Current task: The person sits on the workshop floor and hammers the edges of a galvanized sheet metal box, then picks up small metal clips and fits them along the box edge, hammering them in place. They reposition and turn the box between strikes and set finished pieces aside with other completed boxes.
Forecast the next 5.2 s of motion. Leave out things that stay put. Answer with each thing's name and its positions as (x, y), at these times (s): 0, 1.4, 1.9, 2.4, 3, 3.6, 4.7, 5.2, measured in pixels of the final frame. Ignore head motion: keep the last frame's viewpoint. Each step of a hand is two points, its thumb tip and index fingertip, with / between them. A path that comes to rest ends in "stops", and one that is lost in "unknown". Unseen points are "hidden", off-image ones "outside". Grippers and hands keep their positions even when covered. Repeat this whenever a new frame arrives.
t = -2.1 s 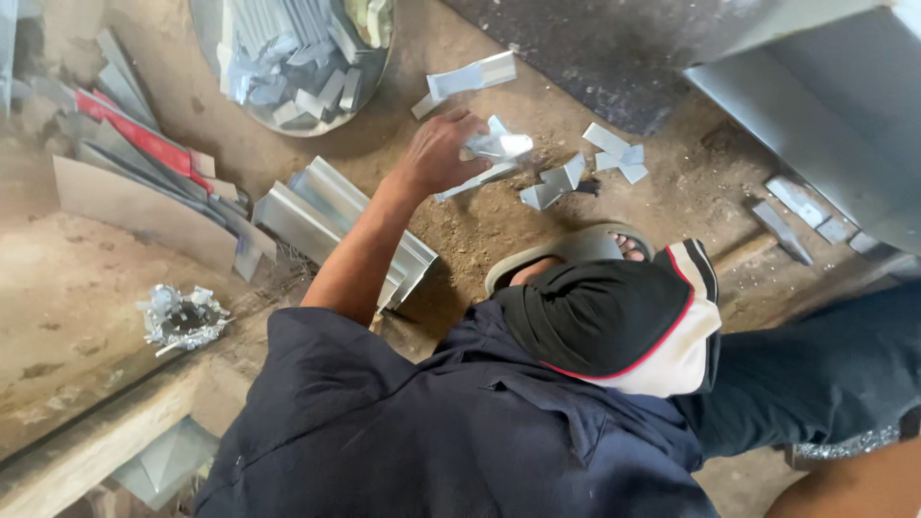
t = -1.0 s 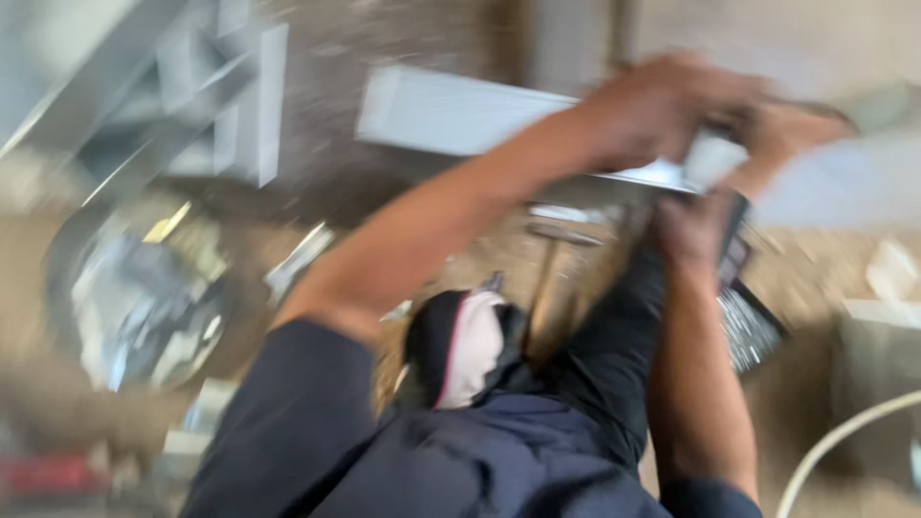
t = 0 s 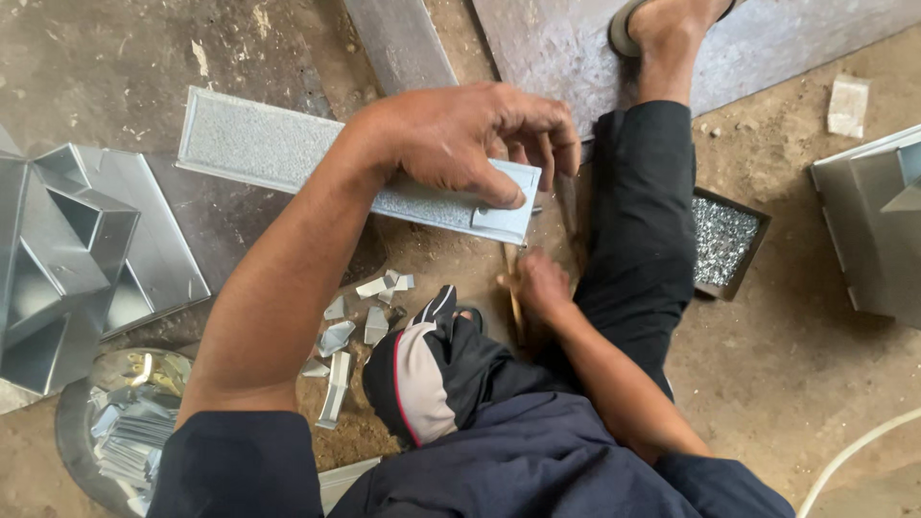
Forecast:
galvanized sheet metal box: (360, 163) (353, 181) (354, 181) (371, 180) (379, 216) (339, 194) (337, 192) (358, 179)
wooden-handled hammer: (512, 273) (613, 233) (526, 290) (526, 290) (526, 290) (526, 290) (526, 290) (517, 241)
small sheet metal clip: (501, 219) (491, 216) (492, 214) (509, 183) (490, 165) hidden hidden hidden
left hand: (506, 202)/(563, 176) (502, 200)/(560, 157) (498, 193)/(554, 151) (451, 177)/(429, 92) (321, 368)/(184, 319) (492, 164)/(493, 105) (545, 133)/(526, 107) (590, 121)/(585, 101)
right hand: (504, 274)/(524, 265) (612, 277)/(604, 309) (522, 252)/(550, 211) (530, 194)/(531, 170) (516, 154)/(546, 184) (507, 167)/(509, 155) (493, 193)/(504, 176) (523, 254)/(533, 280)

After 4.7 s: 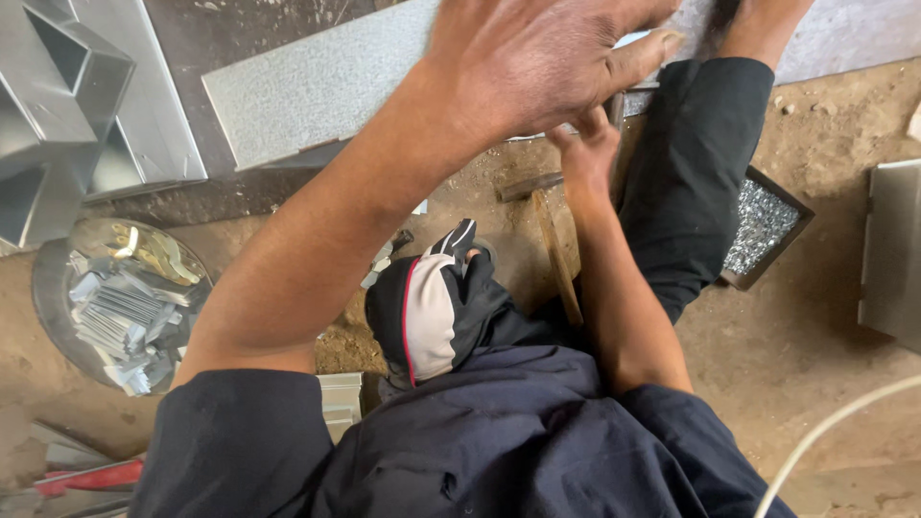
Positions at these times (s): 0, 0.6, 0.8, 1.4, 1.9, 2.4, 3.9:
galvanized sheet metal box: (381, 79) (400, 74) (388, 84) (396, 82) (392, 77) (395, 84) (467, 64)
wooden-handled hammer: (551, 237) (563, 183) (557, 168) (557, 165) (527, 191) (546, 170) (490, 243)
left hand: (669, 48)/(651, 9) (712, 49)/(711, 23) (700, 48)/(707, 17) (707, 41)/(706, 17) (693, 50)/(688, 20) (709, 11)/outside (526, 124)/(505, 50)
right hand: (542, 126)/(558, 108) (563, 200)/(565, 229) (561, 185)/(563, 218) (560, 177)/(564, 211) (531, 210)/(550, 228) (555, 184)/(560, 214) (586, 92)/(585, 96)

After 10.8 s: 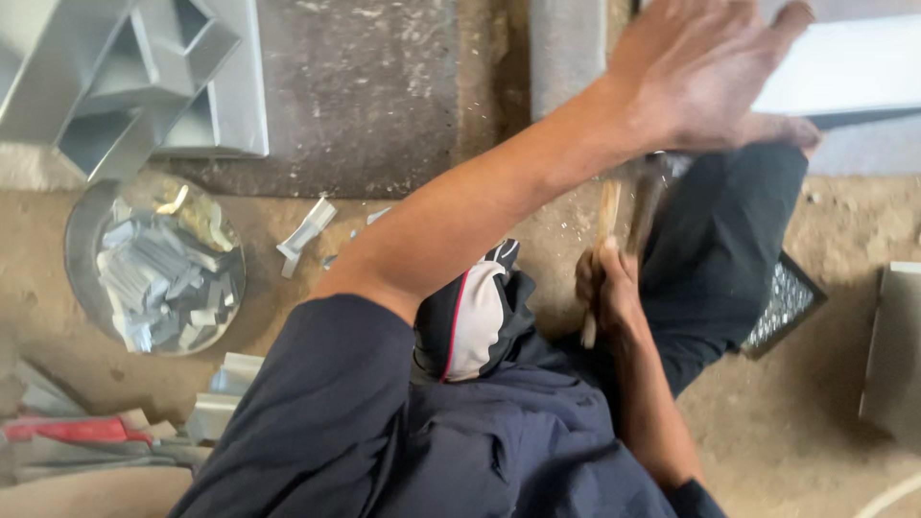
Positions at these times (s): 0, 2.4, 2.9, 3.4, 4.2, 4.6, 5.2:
galvanized sheet metal box: (842, 69) (588, 111) (588, 111) (588, 111) (588, 111) (586, 109) (594, 107)
wooden-handled hammer: (604, 237) (559, 239) stops
steel punch: hidden hidden hidden hidden (497, 176) (538, 189) (536, 187)
left hand: (801, 131)/outside (447, 200)/(451, 192) (451, 220)/(448, 208) (424, 260)/(419, 245) (518, 169)/(520, 137) (532, 179)/(551, 163) (539, 162)/(558, 159)
right hand: (601, 231)/(588, 268) (753, 260)/(757, 253) (782, 324)/(777, 319) (802, 332)/(808, 328) (574, 217)/(575, 208) (569, 215)/(568, 210) (578, 196)/(612, 165)

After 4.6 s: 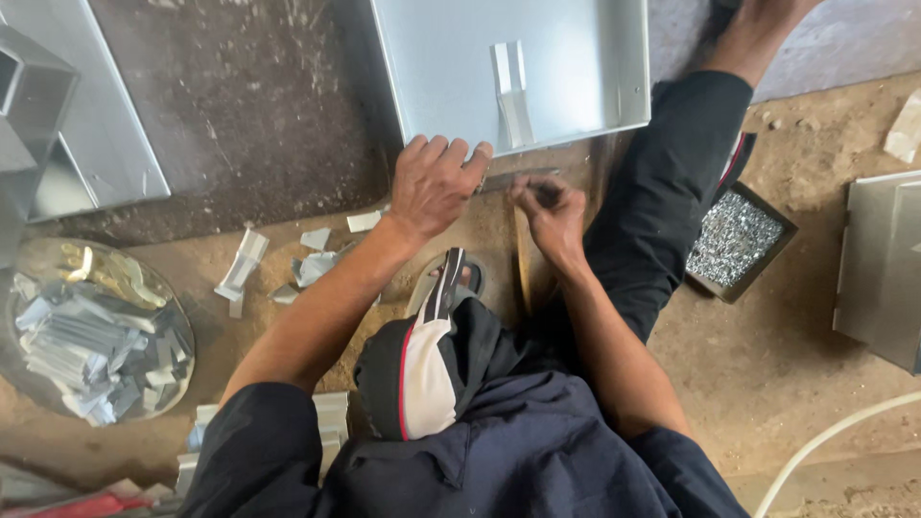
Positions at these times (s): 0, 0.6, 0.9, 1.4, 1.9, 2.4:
wooden-handled hammer: (521, 242) (521, 242) (521, 242) (521, 242) (558, 253) (578, 147)
steel punch: (476, 176) (470, 183) (476, 193) (455, 152) (515, 89) (506, 91)
left hand: (467, 166)/(484, 143) (467, 153)/(489, 145) (466, 181)/(490, 161) (502, 143)/(477, 141) (514, 99)/(522, 82) (514, 101)/(521, 83)
right hand: (518, 190)/(516, 184) (523, 170)/(554, 125) (556, 154)/(554, 125) (520, 193)/(535, 185) (549, 266)/(556, 279) (580, 179)/(590, 210)

